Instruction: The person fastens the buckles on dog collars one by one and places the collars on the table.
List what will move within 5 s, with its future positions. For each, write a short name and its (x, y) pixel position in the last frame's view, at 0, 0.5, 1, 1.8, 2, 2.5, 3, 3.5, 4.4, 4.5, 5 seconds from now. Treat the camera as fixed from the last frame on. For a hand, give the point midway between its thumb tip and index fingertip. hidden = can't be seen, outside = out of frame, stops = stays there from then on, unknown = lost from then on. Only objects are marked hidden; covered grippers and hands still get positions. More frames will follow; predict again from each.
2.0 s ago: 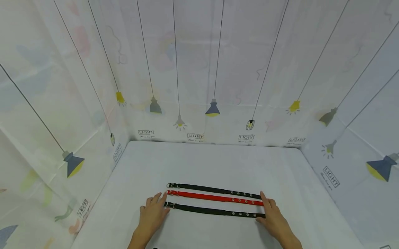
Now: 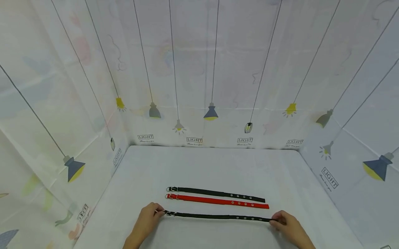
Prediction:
black dog collar: (218, 217) (218, 202) (217, 198) (217, 213) (216, 217) (216, 224) (217, 225) (215, 229) (217, 226) (216, 225) (214, 221)
left hand: (170, 210) (166, 191) (169, 191) (175, 183) (181, 179) (204, 180) (209, 184) (215, 191) (209, 185) (206, 183) (202, 179)
right hand: (273, 218) (276, 201) (273, 193) (262, 180) (253, 177) (224, 185) (218, 189) stops

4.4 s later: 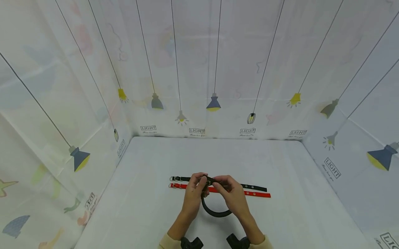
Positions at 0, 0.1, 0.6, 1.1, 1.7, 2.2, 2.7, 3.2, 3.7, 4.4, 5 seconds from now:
left hand: (211, 175) (209, 173) (204, 170) (215, 177) (219, 181) (217, 180) (217, 182) (217, 183) (218, 184) (217, 184) (214, 182)

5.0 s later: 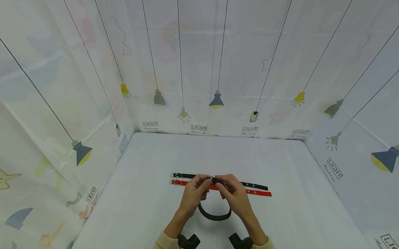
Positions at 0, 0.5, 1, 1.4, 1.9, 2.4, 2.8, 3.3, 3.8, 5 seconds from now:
left hand: (216, 179) (211, 175) (204, 172) (204, 173) (211, 175) (218, 181) (219, 181) (221, 181) (221, 182) (217, 181)
right hand: (221, 180) (221, 180) (221, 181) (219, 179) (217, 177) (223, 171) (225, 172) (226, 173) (222, 176) (222, 178)

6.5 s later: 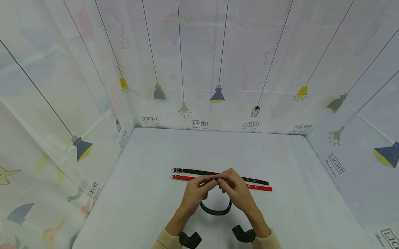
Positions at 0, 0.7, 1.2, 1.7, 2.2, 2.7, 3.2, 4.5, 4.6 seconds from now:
black dog collar: (218, 212) (221, 218) (233, 230) stops
left hand: (220, 179) (220, 184) (228, 198) (229, 200) (196, 179) (184, 178) (184, 180) (175, 163) (176, 163)
right hand: (222, 178) (225, 183) (241, 196) (240, 198) (264, 187) (272, 190) (272, 192) (277, 179) (276, 177)

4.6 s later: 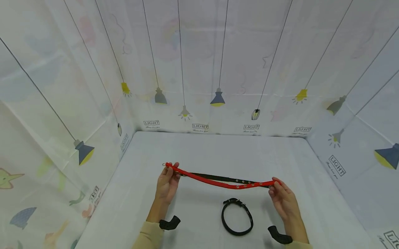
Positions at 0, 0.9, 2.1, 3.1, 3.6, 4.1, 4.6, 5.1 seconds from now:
red dog collar: (221, 185) (224, 206) (226, 213) (226, 211) (226, 213) (226, 214) (228, 217) (227, 218)
left hand: (177, 165) (193, 167) (215, 169) (220, 173) (223, 177) (221, 174) (222, 175) (217, 172)
right hand: (277, 179) (257, 168) (233, 172) (227, 176) stops

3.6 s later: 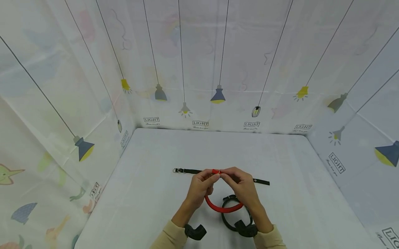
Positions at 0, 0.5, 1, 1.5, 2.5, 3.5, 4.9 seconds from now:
left hand: (222, 174) (220, 171) (221, 173) (217, 169) (211, 166) (226, 176) (227, 176)

